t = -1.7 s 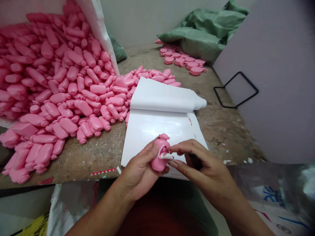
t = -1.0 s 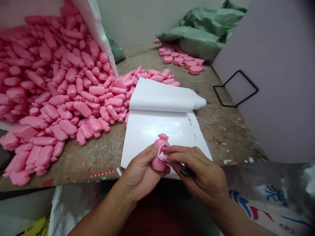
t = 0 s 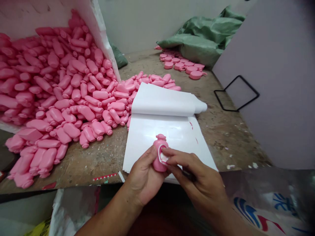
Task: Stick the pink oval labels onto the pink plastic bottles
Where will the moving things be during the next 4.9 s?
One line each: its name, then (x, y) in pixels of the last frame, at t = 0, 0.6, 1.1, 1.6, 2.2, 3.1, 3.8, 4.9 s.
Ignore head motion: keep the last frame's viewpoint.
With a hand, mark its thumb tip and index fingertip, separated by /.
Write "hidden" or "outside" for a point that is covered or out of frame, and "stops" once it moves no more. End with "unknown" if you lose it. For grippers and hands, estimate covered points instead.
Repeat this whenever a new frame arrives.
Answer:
black pen-like tool: (188, 173) (199, 151) (186, 156) (182, 155) (183, 154) (183, 151) stops
right hand: (171, 164)/(163, 163) (177, 144)/(179, 158) (164, 153)/(175, 162) (164, 153)/(174, 162) (163, 151)/(173, 160) (164, 148)/(170, 159) (162, 148)/(169, 158) (161, 148)/(168, 157)

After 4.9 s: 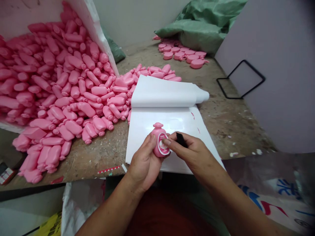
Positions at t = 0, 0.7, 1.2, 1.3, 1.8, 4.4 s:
black pen-like tool: (181, 140) (181, 140) (179, 143) (178, 144) (194, 140) (205, 153)
left hand: (155, 132)/(162, 125) (165, 136)/(164, 127) (167, 138)/(164, 127) (166, 138)/(164, 129) (173, 148)/(166, 128) (96, 138)/(97, 137)
right hand: (161, 138)/(169, 147) (162, 137)/(169, 146) (164, 139)/(167, 145) (164, 140)/(166, 146) (174, 136)/(177, 142) (195, 148)/(191, 149)

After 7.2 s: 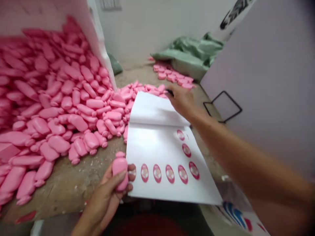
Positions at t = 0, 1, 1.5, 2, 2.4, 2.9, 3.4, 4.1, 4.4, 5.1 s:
black pen-like tool: (170, 92) (183, 175) (181, 174) (183, 174) (179, 172) (184, 176) (184, 176) (185, 181) (192, 201) (198, 180)
pink plastic bottle: (120, 172) (155, 163) (155, 163) (152, 161) (154, 161) (151, 161) (153, 161) (152, 161) (152, 161) (153, 164)
pink oval label: (170, 174) (170, 174) (170, 174) (170, 174) (170, 174) (170, 174) (170, 174) (170, 174) (171, 177) (179, 184)
left hand: (127, 171)/(120, 157) (164, 164)/(156, 152) (165, 164)/(156, 152) (158, 161)/(153, 153) (160, 161)/(155, 152) (157, 160)/(153, 150) (159, 161)/(154, 150) (158, 161)/(152, 150) (157, 160)/(154, 151) (160, 163)/(156, 152)
right hand: (166, 93)/(164, 94) (178, 172)/(176, 172) (175, 171)/(174, 172) (178, 171)/(175, 171) (175, 168)/(173, 168) (179, 173)/(177, 173) (179, 173)/(177, 173) (178, 177)/(173, 169) (175, 196)/(166, 180) (177, 177)/(180, 181)

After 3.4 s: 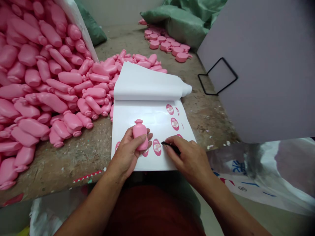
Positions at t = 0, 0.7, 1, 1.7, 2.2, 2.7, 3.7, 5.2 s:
black pen-like tool: (172, 147) (173, 150) (176, 167) (184, 147) (169, 144) (167, 143) (166, 143) (177, 143)
pink plastic bottle: (140, 136) (139, 136) (139, 136) (140, 138) (148, 146) (147, 147) (148, 148) (150, 148)
pink oval label: (157, 147) (157, 147) (157, 148) (164, 153) (153, 153) stops
left hand: (146, 134)/(142, 125) (145, 134)/(140, 125) (144, 134)/(141, 126) (147, 136)/(143, 126) (138, 129)/(149, 130) (138, 132)/(148, 130) (143, 135)/(150, 131) (166, 164)/(153, 137)
right hand: (167, 144)/(165, 144) (166, 148)/(162, 141) (161, 165)/(153, 151) (163, 147)/(166, 150) (156, 143)/(162, 133) (155, 144)/(161, 132) (153, 143)/(159, 132) (162, 142)/(161, 134)

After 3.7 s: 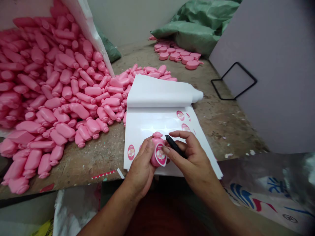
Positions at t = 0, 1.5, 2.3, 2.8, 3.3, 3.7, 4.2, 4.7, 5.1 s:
black pen-like tool: (175, 146) (186, 147) (174, 149) (175, 151) (176, 153) (168, 150) (167, 149) (173, 175) (172, 151)
pink plastic bottle: (158, 150) (160, 151) (152, 168) hidden hidden hidden hidden hidden hidden
pink oval label: (160, 155) (161, 154) (151, 170) hidden hidden hidden hidden hidden hidden
pink plastic bottle: hidden hidden hidden hidden (79, 133) (139, 140) (142, 140) (137, 138) (148, 151)
pink oval label: (155, 154) (155, 154) (155, 154) (155, 154) (155, 154) (155, 154) (155, 154) (151, 167) (157, 154)
left hand: (153, 138)/(160, 135) (175, 166)/(163, 141) (161, 171)/(161, 157) (72, 153)/(72, 145) (89, 131)/(83, 126) (147, 133)/(139, 128) (149, 134)/(143, 130) (141, 131)/(138, 127) (142, 136)/(151, 135)
right hand: (163, 146)/(169, 136) (171, 146)/(171, 138) (158, 149)/(162, 151) unknown

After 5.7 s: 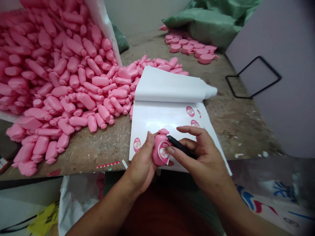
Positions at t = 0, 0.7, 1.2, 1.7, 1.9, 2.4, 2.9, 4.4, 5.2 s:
black pen-like tool: (182, 147) (180, 146) (180, 145) (179, 144) (179, 144) (178, 144) (177, 142) (176, 146) (168, 146)
pink plastic bottle: (160, 148) (160, 148) (160, 148) (159, 147) (160, 148) (159, 147) (159, 147) (157, 154) hidden
pink oval label: (165, 152) (164, 153) (165, 152) (163, 151) (163, 150) (163, 152) (162, 150) (156, 156) hidden
left hand: (151, 128)/(167, 132) (157, 134)/(167, 132) (156, 134)/(166, 133) (155, 135)/(165, 132) (155, 135)/(166, 133) (167, 144)/(166, 133) (161, 140)/(164, 134) (163, 147)/(165, 144) (60, 143)/(60, 142)
right hand: (166, 145)/(177, 131) (165, 144)/(174, 131) (167, 145)/(173, 131) (164, 144)/(173, 130) (165, 144)/(172, 130) (166, 143)/(172, 130) (165, 142)/(171, 130) (157, 154)/(164, 145) unknown

